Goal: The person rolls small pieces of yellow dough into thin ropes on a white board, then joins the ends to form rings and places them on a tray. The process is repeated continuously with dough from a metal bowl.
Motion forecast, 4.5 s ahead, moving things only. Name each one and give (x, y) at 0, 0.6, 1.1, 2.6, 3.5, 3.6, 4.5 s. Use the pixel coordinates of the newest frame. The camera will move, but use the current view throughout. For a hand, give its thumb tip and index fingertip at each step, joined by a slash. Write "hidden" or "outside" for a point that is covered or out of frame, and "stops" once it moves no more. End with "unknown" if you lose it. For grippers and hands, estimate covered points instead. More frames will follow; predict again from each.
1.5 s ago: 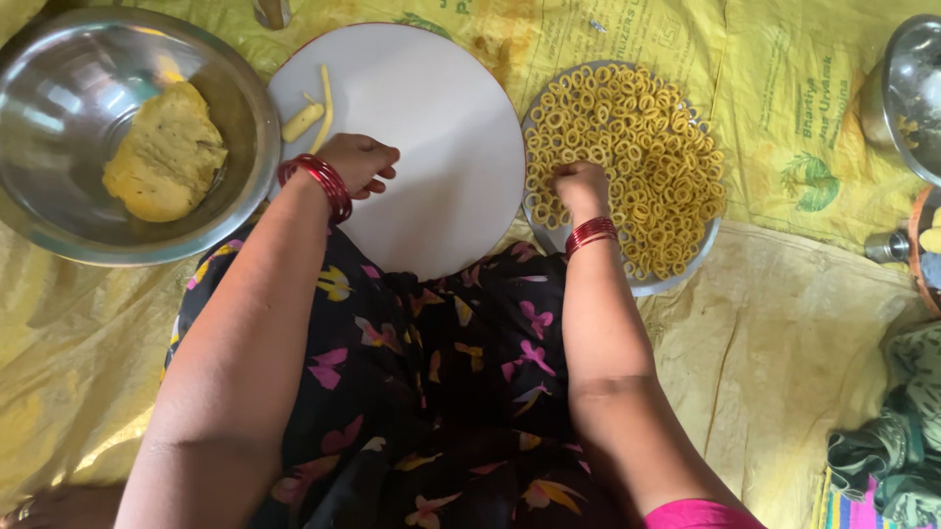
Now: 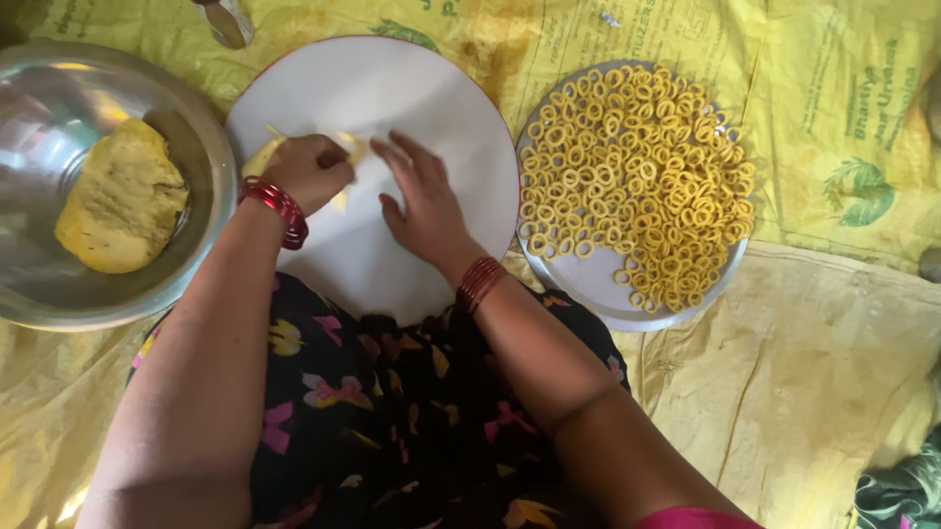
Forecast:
thin yellow dough rope: (351, 153) (400, 195) (431, 183) hidden (444, 164) (418, 161) (414, 153)
left hand: (342, 170)/(339, 163) (382, 193)/(375, 196) (327, 165)/(315, 163) (313, 178)/(309, 165) (308, 171)/(300, 168) stops
right hand: (384, 201)/(373, 152) (387, 200)/(392, 188) (442, 164)/(441, 171) (391, 181)/(406, 134) (460, 125)/(493, 87) (419, 154)/(445, 107) (418, 160)/(447, 114)

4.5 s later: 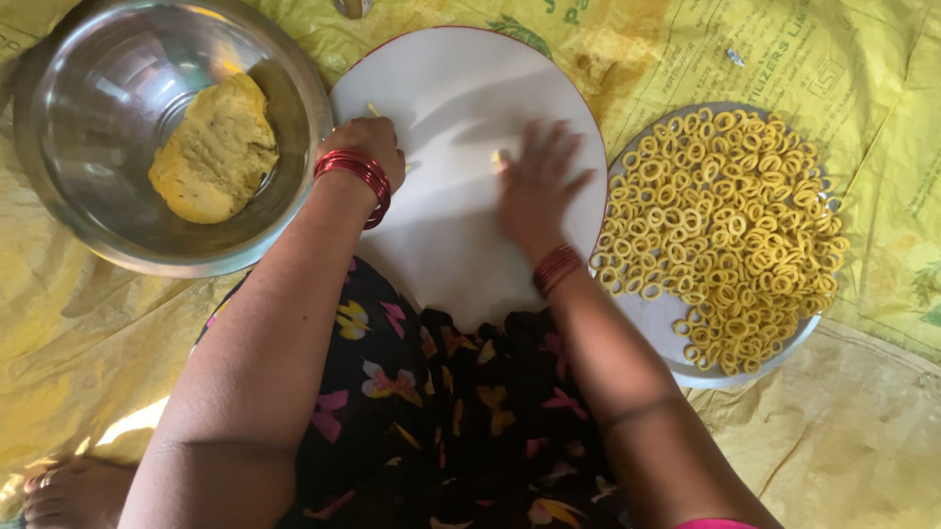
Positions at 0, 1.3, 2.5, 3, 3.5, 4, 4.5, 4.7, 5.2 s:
thin yellow dough rope: (498, 159) (492, 163) (473, 159) (509, 150) (502, 145) (520, 150) (490, 167) (504, 149) (488, 160)
right hand: (499, 165)/(538, 125) (494, 164)/(535, 126) (439, 213)/(486, 159) (463, 201)/(520, 156) (461, 195)/(520, 153) (488, 187)/(552, 153) (451, 240)/(508, 193) (474, 206)/(534, 168) (457, 217)/(517, 181)

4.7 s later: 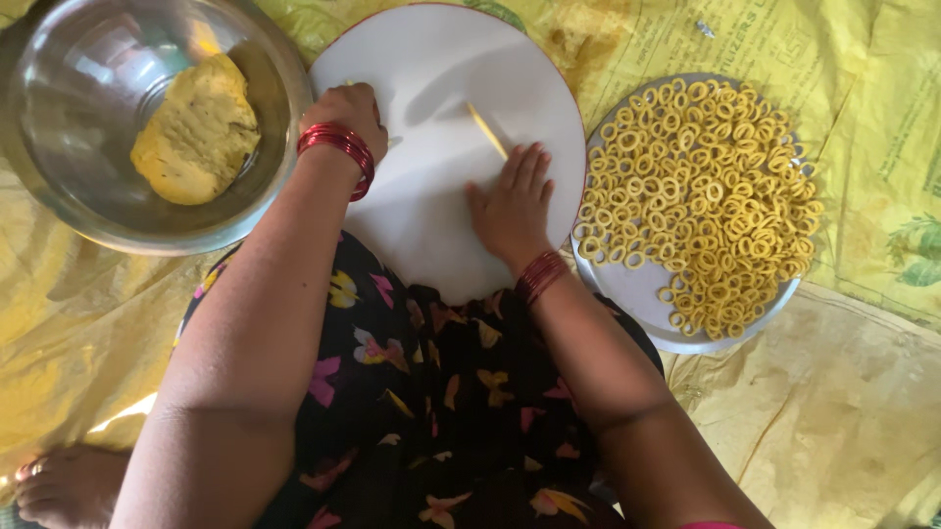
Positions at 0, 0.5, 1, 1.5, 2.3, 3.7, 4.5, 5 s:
thin yellow dough rope: (490, 134) (474, 146) (456, 176) (469, 155) (450, 164) (436, 173) (478, 189) (486, 192)
left hand: (375, 130)/(371, 122) (374, 130)/(372, 122) (386, 120)/(377, 107) (410, 178)/(402, 164) (408, 167)/(402, 157) (401, 165)/(396, 155) (397, 166)/(395, 156) (405, 165)/(399, 158)
right hand: (463, 191)/(520, 152) (446, 203)/(504, 166) (410, 254)/(455, 208) (445, 220)/(487, 178) (427, 240)/(459, 194) (451, 216)/(467, 177) (530, 215)/(536, 212) (430, 249)/(475, 202)

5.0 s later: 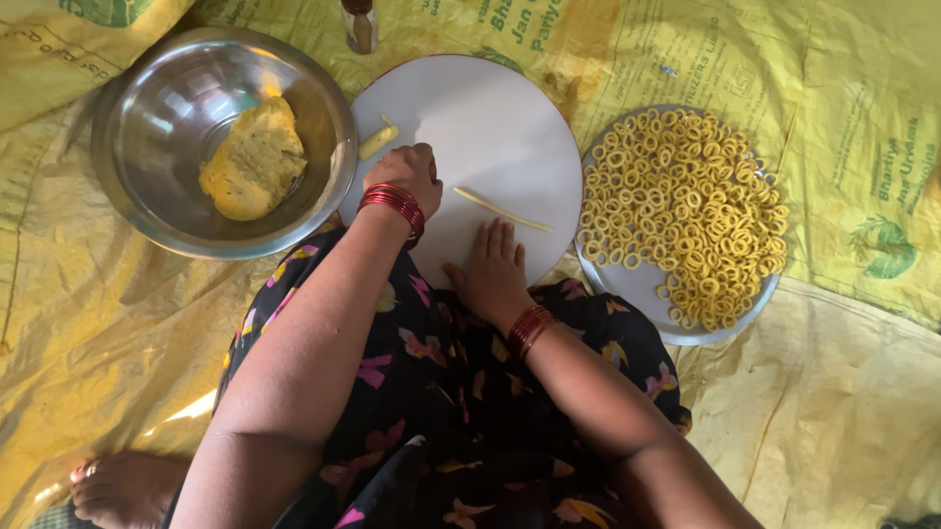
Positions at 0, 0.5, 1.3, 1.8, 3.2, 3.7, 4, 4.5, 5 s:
thin yellow dough rope: (503, 210) (503, 195) (502, 218) (504, 211) (493, 224) (502, 196) (494, 206) (493, 189) (491, 211)
left hand: (433, 184)/(427, 178) (433, 183)/(426, 177) (433, 170)/(430, 171) (438, 144)/(424, 164) (433, 166)/(425, 163) (432, 165)/(420, 169) (439, 156)/(420, 169) stops
right hand: (452, 263)/(493, 220) (465, 226)/(503, 188) (447, 257)/(483, 216) (451, 236)/(485, 194) (438, 274)/(476, 231) (461, 215)/(495, 178) (450, 250)/(491, 206) (487, 216)/(530, 186) (454, 270)/(487, 224)

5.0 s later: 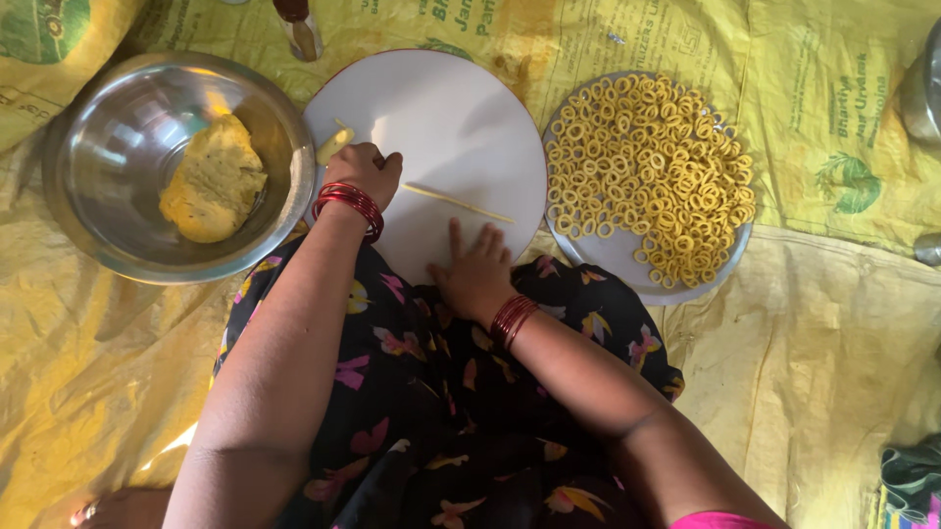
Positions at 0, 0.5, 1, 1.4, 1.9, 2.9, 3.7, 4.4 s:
thin yellow dough rope: (457, 203) (466, 183) (460, 207) (455, 214) (460, 207) (470, 203) (451, 215) (440, 213)
left hand: (398, 158)/(382, 173) (384, 158)/(385, 164) (400, 176)/(389, 175) (390, 145)/(383, 166) (398, 160)/(398, 163) (382, 136)/(381, 154) (388, 143)/(383, 165) (433, 208)/(436, 204)
right hand: (429, 267)/(456, 216) (435, 218)/(461, 172) (404, 250)/(420, 198) (402, 263)/(411, 212) (405, 245)/(412, 195) (397, 230)/(406, 180) (487, 178)/(485, 173) (447, 199)/(441, 200)

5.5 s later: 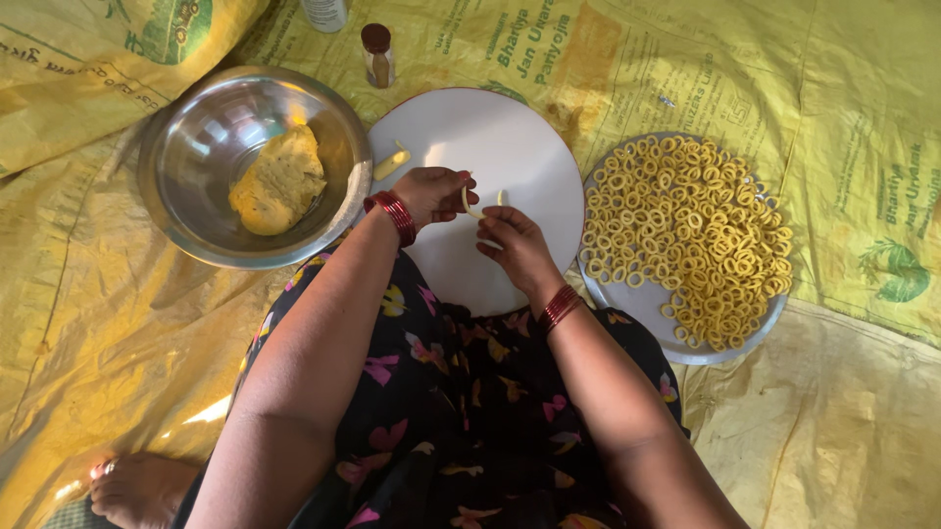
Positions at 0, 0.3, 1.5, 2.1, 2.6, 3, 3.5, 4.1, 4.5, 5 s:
left hand: (466, 171)/(471, 185) (469, 186)/(472, 202) (473, 203)/(468, 214) (473, 213)/(470, 219) (473, 214)/(471, 218) (471, 210)/(468, 216) (472, 203)/(470, 208) (474, 206)/(471, 218) (475, 211)/(467, 220) (470, 197)/(470, 214)
right hand: (489, 221)/(486, 214) (489, 219)/(487, 208) (477, 219)/(476, 212) (489, 210)/(481, 187) (483, 213)/(478, 197) (498, 210)/(491, 204) (479, 217)/(482, 209) (482, 211)/(478, 200) (478, 219)/(473, 210) (482, 215)/(478, 207)

